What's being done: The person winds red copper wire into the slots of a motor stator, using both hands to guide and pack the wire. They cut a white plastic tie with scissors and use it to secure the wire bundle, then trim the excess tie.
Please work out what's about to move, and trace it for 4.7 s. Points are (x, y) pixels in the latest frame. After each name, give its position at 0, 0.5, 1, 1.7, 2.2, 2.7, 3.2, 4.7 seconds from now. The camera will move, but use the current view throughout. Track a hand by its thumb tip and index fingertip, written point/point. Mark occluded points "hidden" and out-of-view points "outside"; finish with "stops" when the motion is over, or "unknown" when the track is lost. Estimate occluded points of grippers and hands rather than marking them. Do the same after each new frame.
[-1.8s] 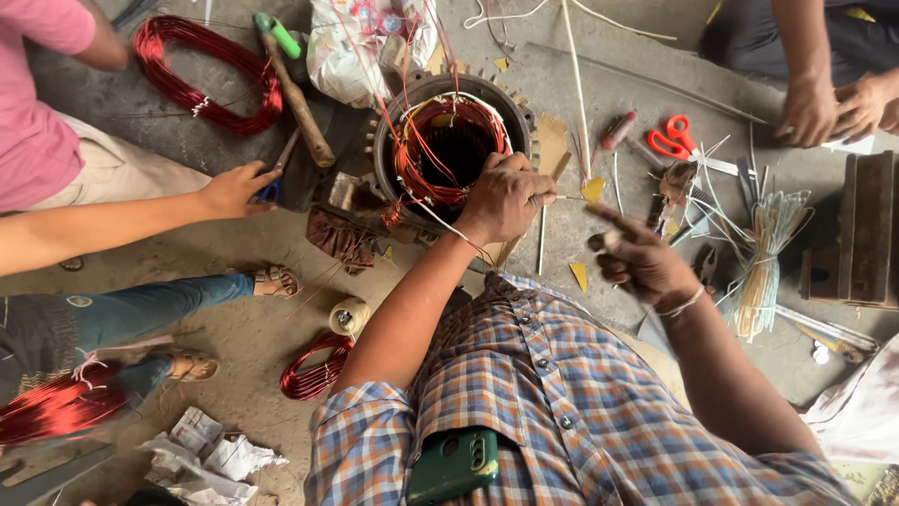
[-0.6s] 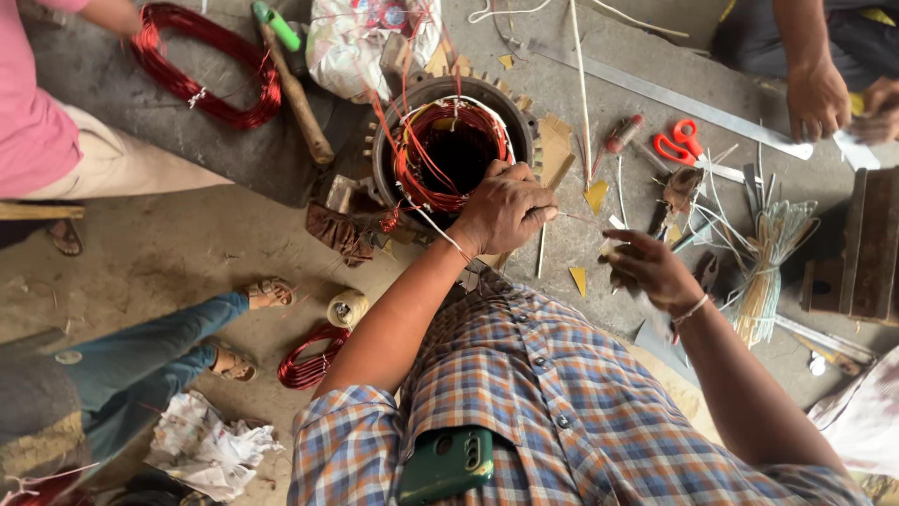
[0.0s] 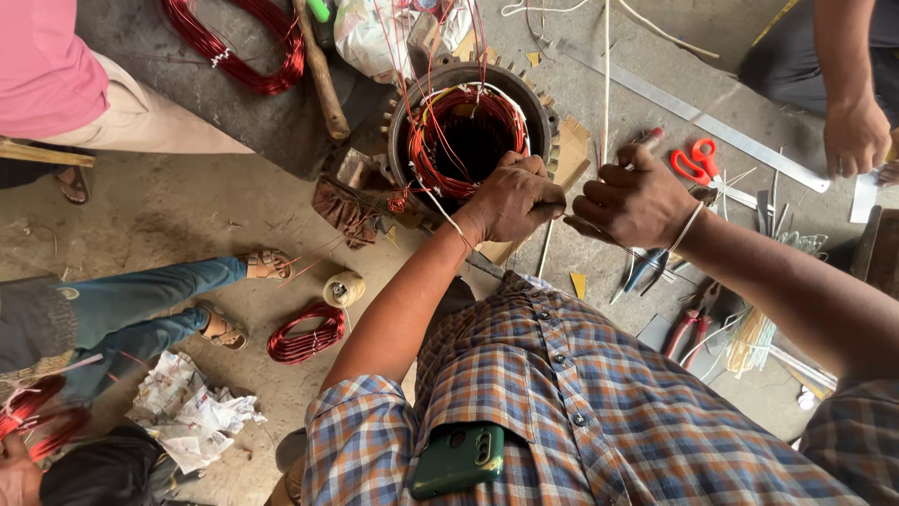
flat dark metal scraper blade: hidden hidden (634, 252) (635, 228) (637, 211) hidden hidden (630, 297)
thin red copper lead wire: (567, 216) (582, 236) (579, 234) (598, 230) (593, 235) (581, 232) hidden (621, 211)
right hand: (573, 219)/(591, 210) (588, 250)/(618, 244) (594, 253)/(620, 252) (573, 228)/(579, 237) (557, 226)/(582, 223) (576, 229)/(598, 213) (618, 228)/(622, 217) (607, 241)/(586, 218)

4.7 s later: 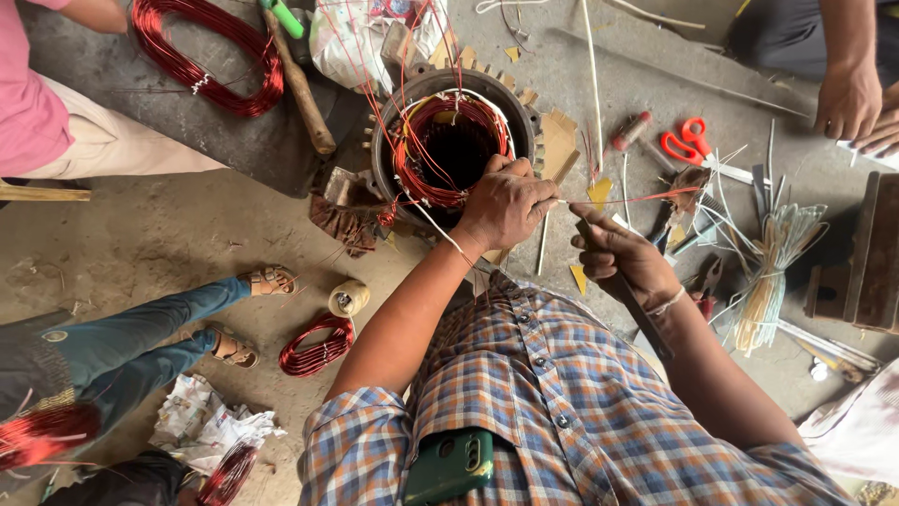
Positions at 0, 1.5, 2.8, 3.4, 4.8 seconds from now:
thin red copper lead wire: (607, 202) (587, 214) (568, 216) (579, 219) (601, 201)
right hand: (597, 233)/(574, 212) (596, 205)/(593, 191) (574, 220)/(588, 207) (574, 239)/(602, 232) (598, 211)/(575, 200)

